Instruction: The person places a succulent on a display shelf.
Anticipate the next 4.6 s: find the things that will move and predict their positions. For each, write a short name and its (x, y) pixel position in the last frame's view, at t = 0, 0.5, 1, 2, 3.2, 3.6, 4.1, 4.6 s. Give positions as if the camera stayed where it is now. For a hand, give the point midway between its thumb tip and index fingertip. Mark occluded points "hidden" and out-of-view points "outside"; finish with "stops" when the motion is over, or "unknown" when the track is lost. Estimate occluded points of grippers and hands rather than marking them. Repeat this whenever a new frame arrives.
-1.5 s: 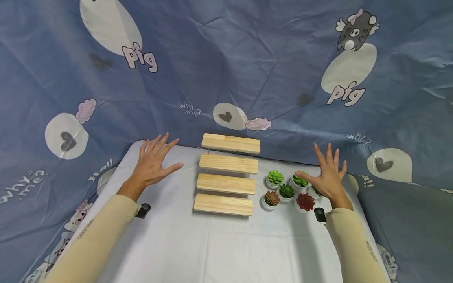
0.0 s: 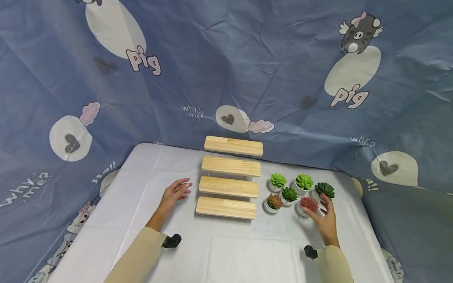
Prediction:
red succulent in white pot: (307, 207) (307, 207) (308, 207) (307, 206) (286, 169) (271, 152) (248, 140) (226, 137)
left hand: (184, 182) (191, 196) (196, 200) (198, 205) stops
right hand: (308, 200) (303, 205) (303, 207) (301, 206) (280, 168) (266, 152) (242, 140) (221, 137)

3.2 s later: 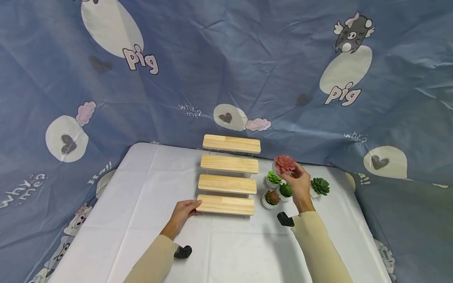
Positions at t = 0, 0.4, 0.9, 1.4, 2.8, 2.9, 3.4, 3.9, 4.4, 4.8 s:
red succulent in white pot: (284, 166) (269, 149) (247, 138) (224, 136) (212, 133) stops
right hand: (278, 165) (264, 150) (241, 138) (219, 135) (228, 138) (235, 140) (260, 157) (270, 183) (272, 194) (270, 198)

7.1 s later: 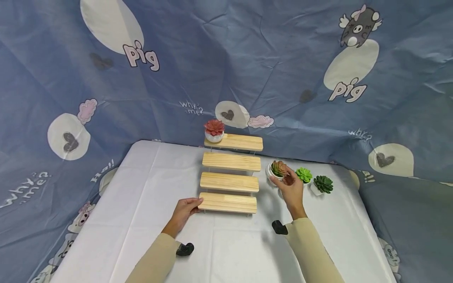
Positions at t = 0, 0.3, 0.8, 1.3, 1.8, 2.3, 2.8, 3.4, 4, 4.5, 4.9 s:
orange-green succulent in white pot: (277, 171) (269, 154) (251, 138) (239, 133) (236, 133) stops
right hand: (272, 170) (264, 153) (247, 138) (234, 133) (230, 132) (231, 133) (253, 140) (278, 157) (291, 180) (286, 190) (283, 189)

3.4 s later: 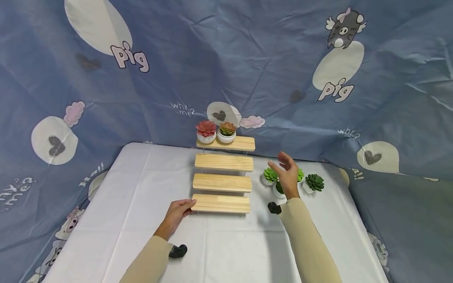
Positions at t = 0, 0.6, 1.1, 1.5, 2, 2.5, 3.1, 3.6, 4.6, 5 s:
dark green succulent in round white pot: (280, 189) (280, 189) (281, 188) (281, 188) (283, 187) (283, 174) (270, 157) (261, 144) (248, 134) (247, 133)
right hand: (270, 157) (283, 179) (279, 189) (275, 189) (278, 187) (279, 174) (266, 157) (256, 145) (244, 135) (242, 134)

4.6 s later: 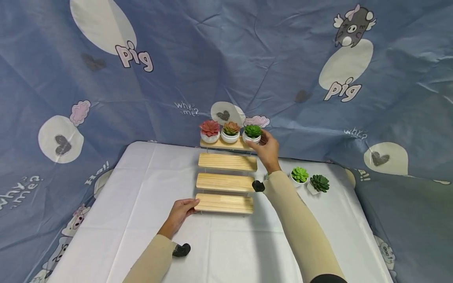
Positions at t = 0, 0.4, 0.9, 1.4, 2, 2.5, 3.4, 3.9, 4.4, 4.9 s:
pale green succulent in white pot: (273, 176) (273, 176) (273, 176) (273, 176) (273, 176) (274, 176) (276, 171) (272, 165) (247, 161) (224, 156)
right hand: (248, 135) (246, 134) (263, 145) (272, 163) (271, 175) (269, 179) (270, 173) (266, 167) (241, 162) (219, 158)

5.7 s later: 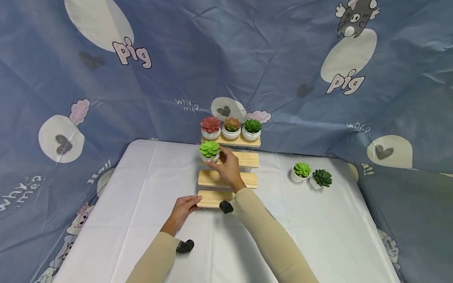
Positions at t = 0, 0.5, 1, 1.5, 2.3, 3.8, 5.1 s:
lime green succulent in white pot: (300, 172) (300, 172) (300, 172) (300, 172) (300, 172) (292, 170) (252, 154)
right hand: (207, 154) (211, 155) (248, 159) (286, 168) (300, 176) (287, 171) (247, 153)

